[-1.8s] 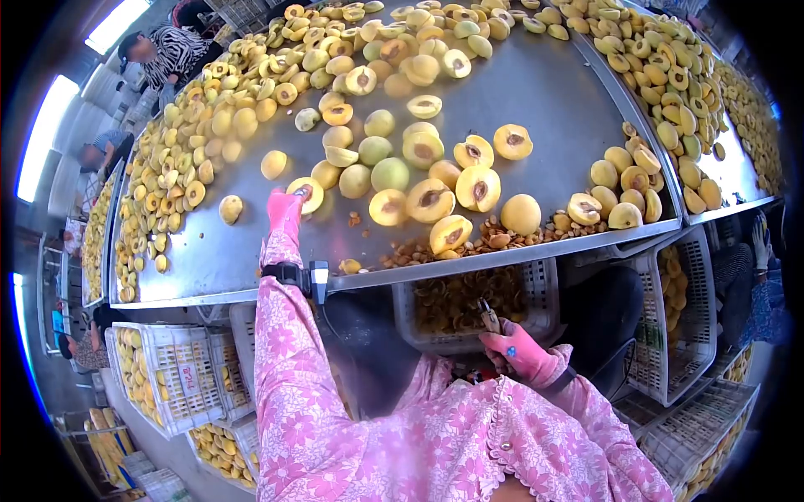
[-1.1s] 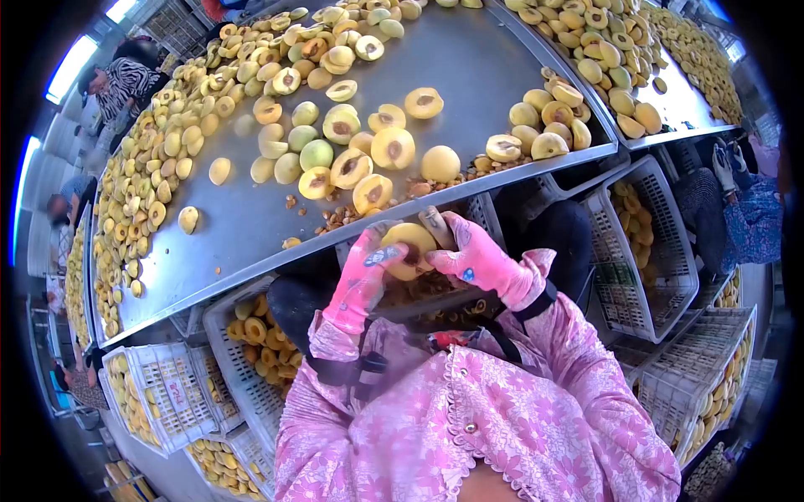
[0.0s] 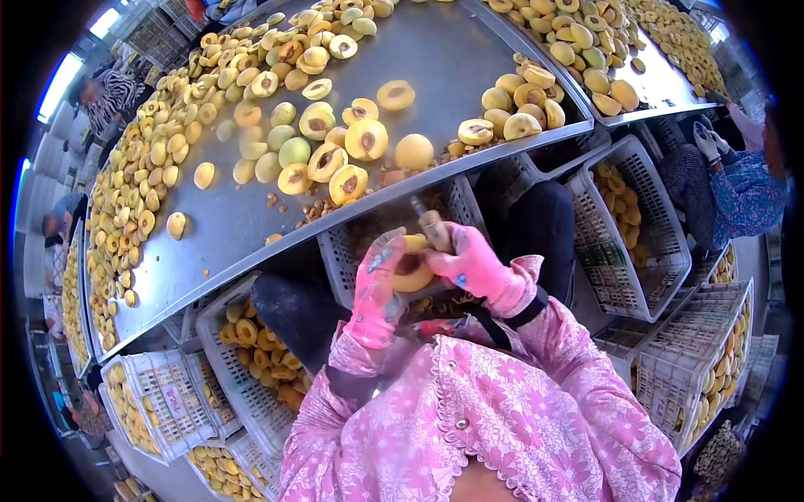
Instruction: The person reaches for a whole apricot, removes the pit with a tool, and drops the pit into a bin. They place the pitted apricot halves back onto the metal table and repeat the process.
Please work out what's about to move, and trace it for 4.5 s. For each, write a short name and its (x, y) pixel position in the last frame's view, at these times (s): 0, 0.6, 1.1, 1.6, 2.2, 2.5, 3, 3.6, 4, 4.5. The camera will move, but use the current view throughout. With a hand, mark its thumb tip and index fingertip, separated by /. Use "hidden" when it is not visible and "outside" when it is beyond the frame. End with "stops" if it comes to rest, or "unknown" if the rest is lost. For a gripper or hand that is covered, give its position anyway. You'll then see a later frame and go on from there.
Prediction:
pitting knife with wooden handle: (432, 226) (431, 225) (420, 261) (417, 257) (401, 263) (395, 264) hidden hidden hidden hidden
yellow apricot half: (410, 264) (403, 255) (389, 248) (396, 249) (384, 254) (380, 255) (378, 253) (384, 258) (387, 256) (397, 264)
left hand: (395, 240)/(404, 232) (402, 240)/(399, 225) (369, 232)/(376, 219) (380, 235)/(384, 219) (378, 242)/(376, 233) (374, 242)/(369, 235) (375, 240)/(368, 236) (369, 244)/(373, 240) (376, 239)/(375, 238) (389, 249)/(395, 249)
right hand: (424, 253)/(423, 248) (425, 250)/(430, 238) (423, 287)/(426, 270) (416, 280)/(426, 265) (410, 263)/(414, 288) (402, 277)/(405, 280) (392, 284)/(396, 278) (399, 284)/(407, 290) (396, 288)/(404, 292) (406, 294)/(411, 300)

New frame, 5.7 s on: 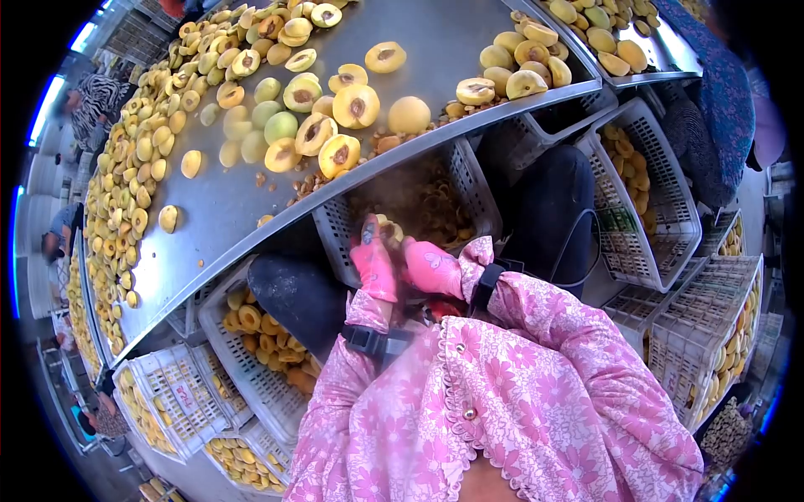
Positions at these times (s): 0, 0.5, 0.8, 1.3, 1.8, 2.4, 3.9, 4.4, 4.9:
pitting knife with wooden handle: hidden hidden hidden (427, 223) (427, 239) (373, 210) (408, 246) (420, 250) (421, 247)
yellow apricot half: (388, 232) (387, 229) (364, 241) (251, 285) hidden hidden hidden hidden hidden
yellow apricot half: (283, 154) (283, 154) (283, 154) (283, 154) (282, 155) (321, 199) (392, 233) (316, 232) hidden
yellow apricot half: (315, 134) (315, 134) (315, 134) (315, 134) (315, 134) (315, 134) (315, 134) (315, 134) (301, 142)
left hand: (372, 213)/(377, 218) (365, 216)/(381, 218) (346, 225)/(358, 227) (222, 274)/(239, 259) (274, 150)/(266, 160) (306, 190)/(317, 167) (387, 202)/(393, 202) (326, 221)/(313, 209) (301, 146)/(287, 142)
right hand: (399, 267)/(405, 259) (406, 254)/(412, 256) (436, 217)/(429, 217) (446, 255)/(453, 252) (440, 255)/(443, 243) (384, 240)/(383, 219) (415, 271)/(417, 265) (435, 273)/(440, 260) (429, 269)/(433, 259)

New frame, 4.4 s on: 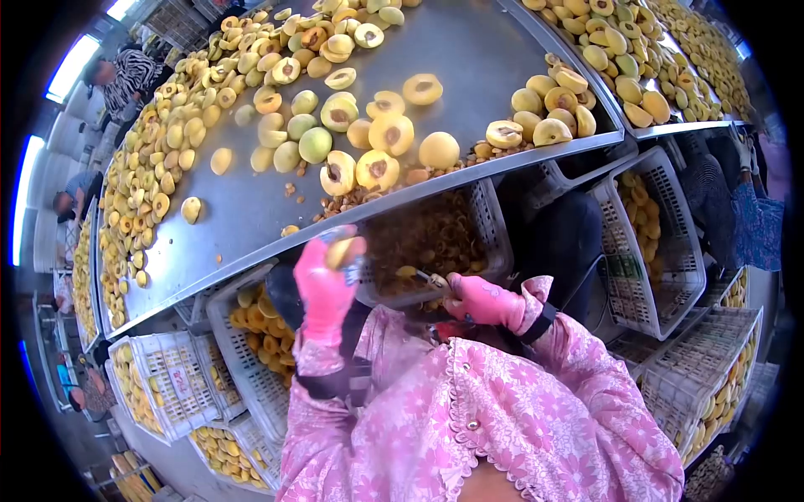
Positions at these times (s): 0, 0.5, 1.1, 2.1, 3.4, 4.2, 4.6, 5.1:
pitting knife with wooden handle: (435, 280) (436, 277) (442, 190) (463, 251) (424, 269) (422, 275) (421, 279) (427, 281)
yellow apricot half: (338, 173) (339, 170) (422, 231) (416, 251) (410, 260) (410, 262) (414, 267) (420, 266)
left hand: (354, 245)/(342, 232) (335, 166)/(321, 160) (417, 233)/(416, 204) (390, 229)/(408, 219) (409, 241)/(403, 234) (404, 241)/(403, 240) (410, 247)/(408, 245) (415, 246)/(419, 243)
right hand: (446, 303)/(452, 291) (441, 299)/(446, 290) (430, 215)/(432, 200) (459, 272)/(463, 258) (429, 294)/(435, 286) (426, 296)/(433, 301) stops

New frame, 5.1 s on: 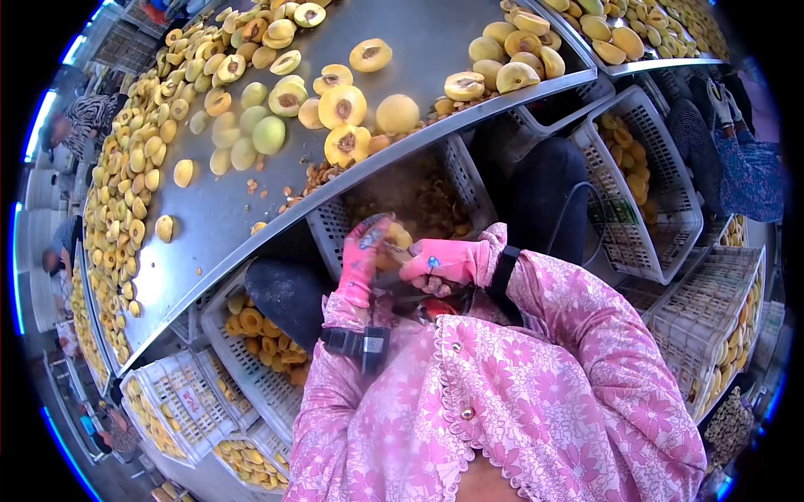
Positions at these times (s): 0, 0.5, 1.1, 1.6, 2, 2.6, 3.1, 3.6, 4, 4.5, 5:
pitting knife with wooden handle: (402, 256) (401, 257) (394, 235) (389, 219) (421, 229) (420, 221) (411, 206) (402, 219) (407, 232) (419, 248) (417, 254)
yellow apricot half: (394, 241) (396, 236) (396, 236) (378, 242) (284, 288) hidden hidden hidden hidden hidden hidden
yellow apricot half: (347, 146) (347, 146) (347, 146) (347, 146) (347, 146) (357, 140) (345, 189) (374, 218) (388, 225) (405, 243) (406, 222)
left hand: (385, 221)/(391, 216) (381, 218)/(386, 211) (378, 219)/(391, 228) (363, 229)/(374, 227) (257, 275)/(269, 259) (366, 139)/(337, 132) (316, 177)/(336, 160) (334, 199)/(358, 183) (364, 201)/(377, 194) (402, 215)/(405, 216) (376, 201)/(392, 196)
right hand: (405, 278)/(415, 282) (401, 276)/(412, 282) (417, 266)/(423, 263) (410, 232)/(413, 228) (427, 247)/(434, 242) (429, 243)/(434, 233) (417, 238)/(418, 218) (408, 248)/(413, 228) (417, 263)/(422, 248) (437, 277)/(438, 263) (429, 283)/(435, 287)

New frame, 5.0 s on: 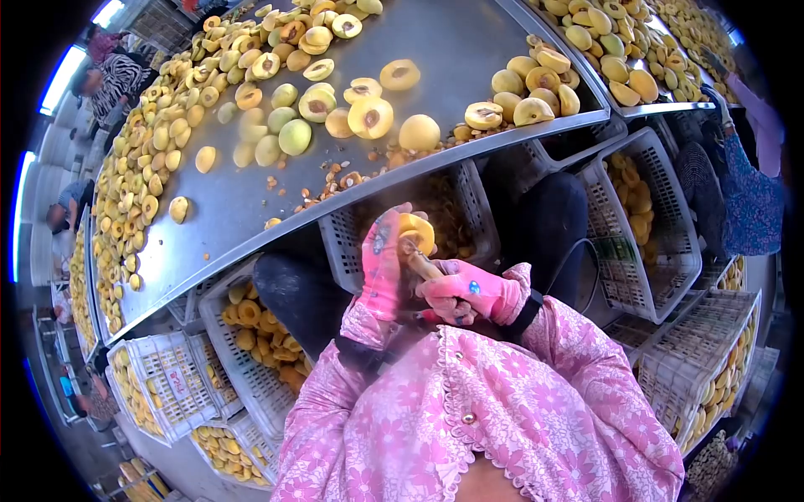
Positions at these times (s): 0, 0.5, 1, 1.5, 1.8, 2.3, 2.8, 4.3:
pitting knife with wooden handle: (422, 265) (416, 272) (428, 250) (413, 212) (405, 225) (413, 231) (415, 244) (430, 253)
yellow apricot half: (371, 118) (371, 118) (394, 110) (369, 192) (379, 212) (391, 215) (403, 227) hidden
left hand: (390, 213)/(406, 210) (233, 242)/(223, 243) (395, 107)/(373, 96) (348, 184)/(361, 170) (340, 188)/(366, 178) (355, 193)/(372, 182) (400, 199)/(401, 194) (442, 124)/(431, 101)
right hand: (430, 292)/(434, 298) (429, 291)/(435, 280) (437, 273)/(442, 262) (418, 240)/(422, 225) (409, 253)/(415, 239) (417, 258)/(425, 243) (427, 268)/(434, 257) (440, 274)/(444, 267)

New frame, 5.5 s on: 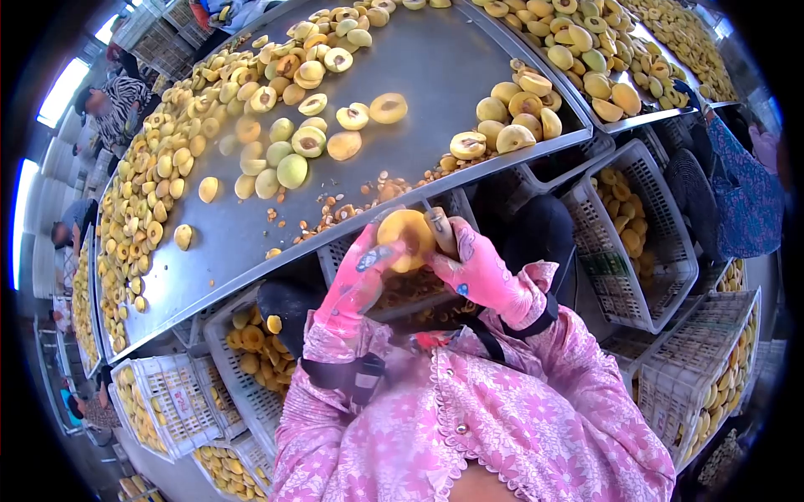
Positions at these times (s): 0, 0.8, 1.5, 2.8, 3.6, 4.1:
pitting knife with wooden handle: (441, 231) (430, 264) (428, 263) (417, 275) (404, 276) (425, 262)
left hand: (396, 240)/(399, 217) (381, 240)/(389, 219) (392, 249)/(391, 220) (399, 231)/(406, 224) (220, 332)/(196, 330) (287, 183)/(274, 171)
right hand: (428, 257)/(436, 237) (425, 292)/(428, 283) (418, 298)/(427, 277) (417, 297)/(426, 300) (406, 299)/(410, 295) (421, 285)/(424, 283)

